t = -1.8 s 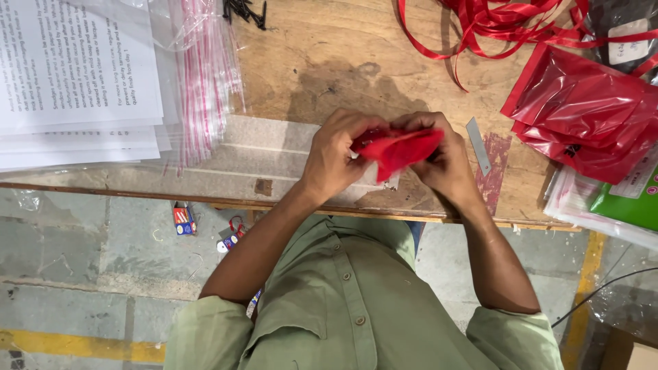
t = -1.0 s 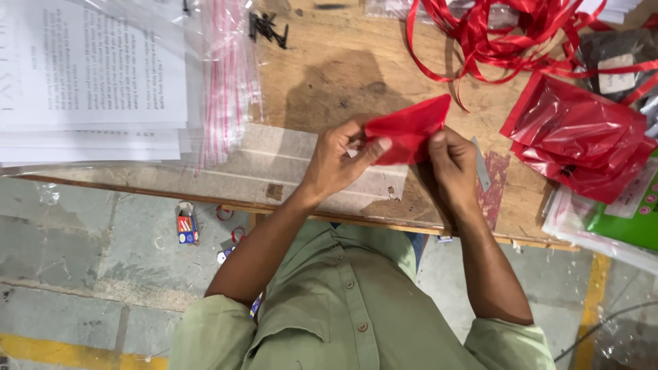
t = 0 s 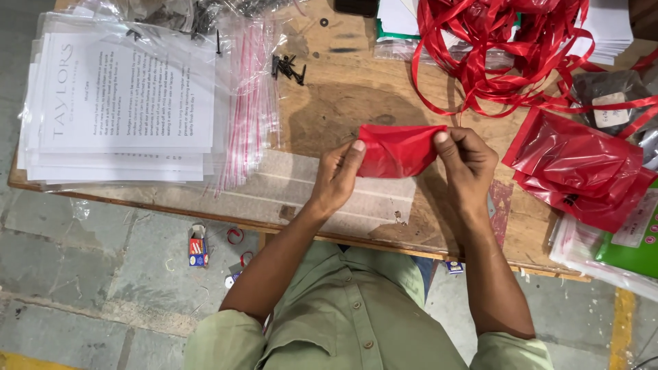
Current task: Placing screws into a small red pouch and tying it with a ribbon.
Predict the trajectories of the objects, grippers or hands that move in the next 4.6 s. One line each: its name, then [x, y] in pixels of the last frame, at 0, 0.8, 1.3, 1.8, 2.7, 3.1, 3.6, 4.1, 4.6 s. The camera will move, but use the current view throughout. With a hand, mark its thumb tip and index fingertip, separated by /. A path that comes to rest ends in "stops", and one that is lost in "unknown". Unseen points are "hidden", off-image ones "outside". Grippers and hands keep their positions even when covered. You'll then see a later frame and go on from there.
small red plastic pouch: [399, 150] [380, 154] [385, 146] [377, 158] [383, 141] [389, 151] [391, 157] stops
left hand: [361, 147]/[363, 167] [384, 164]/[375, 145] [369, 156]/[370, 156] [375, 163]/[373, 154] [359, 141]/[366, 141] [350, 145]/[362, 140] [367, 151]/[360, 132] [359, 146]/[366, 139] [371, 147]/[366, 135]
right hand: [437, 139]/[436, 140] [374, 145]/[375, 130] [397, 159]/[402, 96] [381, 132]/[371, 122] [413, 135]/[412, 140] [432, 139]/[425, 139] [420, 148]/[431, 135] [426, 151]/[426, 147] [417, 154]/[420, 141]

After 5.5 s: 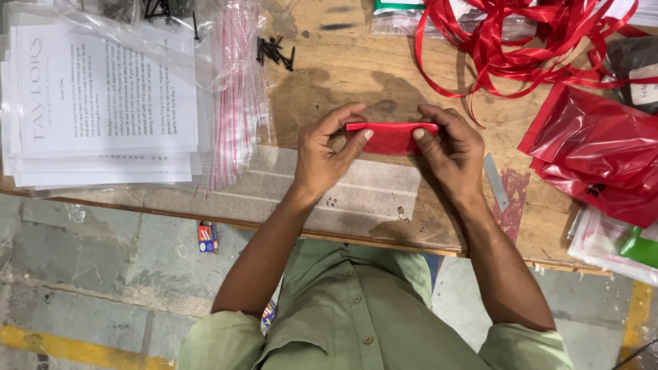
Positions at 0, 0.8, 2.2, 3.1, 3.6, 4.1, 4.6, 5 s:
left hand: [369, 133]/[365, 116] [360, 134]/[370, 128] [379, 142]/[383, 133] [380, 154]/[378, 123] [381, 151]/[381, 142] [383, 147]/[375, 115] [378, 152]/[376, 137] [372, 146]/[369, 130]
right hand: [417, 133]/[420, 116] [411, 139]/[412, 130] [398, 162]/[395, 137] [392, 155]/[392, 134] [395, 149]/[396, 138] [400, 150]/[403, 130] [398, 159]/[399, 143] [390, 161]/[384, 145]

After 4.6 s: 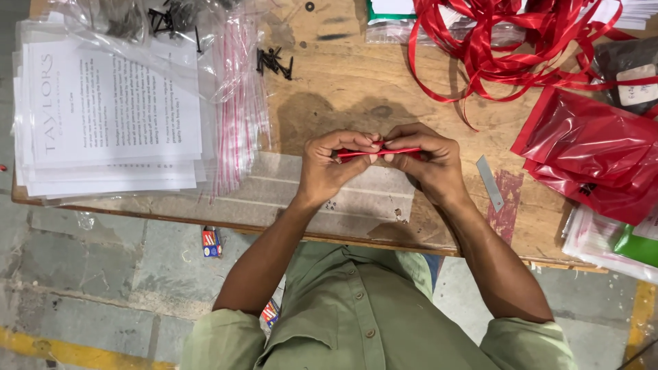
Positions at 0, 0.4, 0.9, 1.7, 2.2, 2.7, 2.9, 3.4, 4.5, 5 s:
small red plastic pouch: [379, 152] [373, 149] [372, 153] [377, 158] [370, 161] [369, 169] [335, 180] [172, 258] [327, 229] [361, 268]
length of red ribbon: hidden hidden hidden hidden hidden hidden hidden hidden [326, 196] [345, 198]
left hand: [370, 156]/[367, 142] [364, 150]/[361, 135] [357, 146]/[367, 129] [365, 148]/[375, 134] [377, 167]/[378, 154] [362, 177]/[361, 161] [324, 187]/[318, 170] [164, 267]/[137, 255] [303, 236]/[313, 217] [331, 267]/[354, 206]
right hand: [389, 162]/[390, 147] [381, 164]/[375, 148] [392, 155]/[387, 146] [394, 159]/[389, 150] [394, 158]/[389, 152] [386, 164]/[396, 144] [381, 158]/[383, 144] [317, 295]/[302, 275] [388, 227]/[382, 220] [424, 192]/[421, 182]

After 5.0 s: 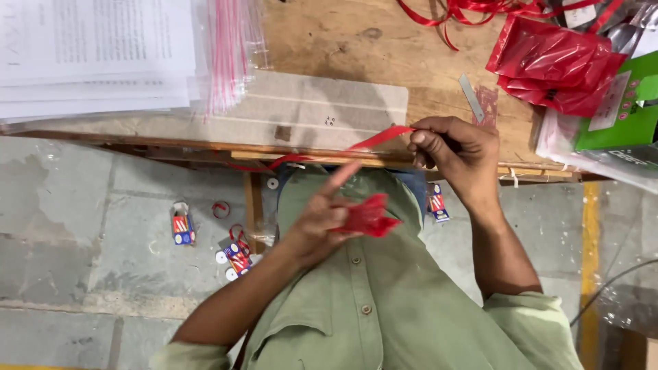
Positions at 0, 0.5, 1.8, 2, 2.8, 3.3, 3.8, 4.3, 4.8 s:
small red plastic pouch: [362, 217] [414, 152] [385, 126] [385, 126] [376, 122] [374, 129] [366, 118] [364, 104] [365, 108]
length of red ribbon: [344, 150] [331, 151] [322, 132] [321, 130] [312, 105] [307, 112] [306, 117] [308, 118] [307, 103]
left hand: [334, 212]/[351, 162] [384, 150]/[394, 129] [360, 128]/[365, 116] [362, 128]/[368, 117] [367, 117]/[367, 109] [357, 136]/[357, 125] [350, 122]/[349, 118] [356, 116]/[357, 108] [349, 107]/[346, 111]
right hand: [420, 137]/[416, 130] [449, 162]/[439, 145] [415, 147]/[411, 142] [425, 142]/[420, 134] [397, 175]/[384, 151] [381, 133]/[382, 118] [373, 134]/[376, 136] [375, 126]/[369, 124] [375, 140]/[366, 131]

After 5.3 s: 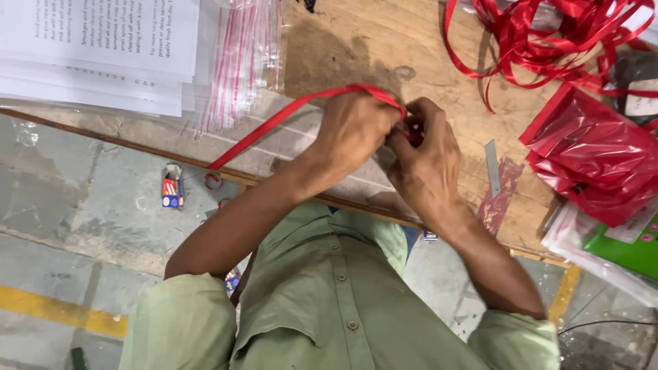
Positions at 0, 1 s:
small red plastic pouch: [411, 129] [376, 117]
length of red ribbon: [324, 95] [304, 115]
left hand: [386, 121]/[394, 117] [364, 158]/[361, 150]

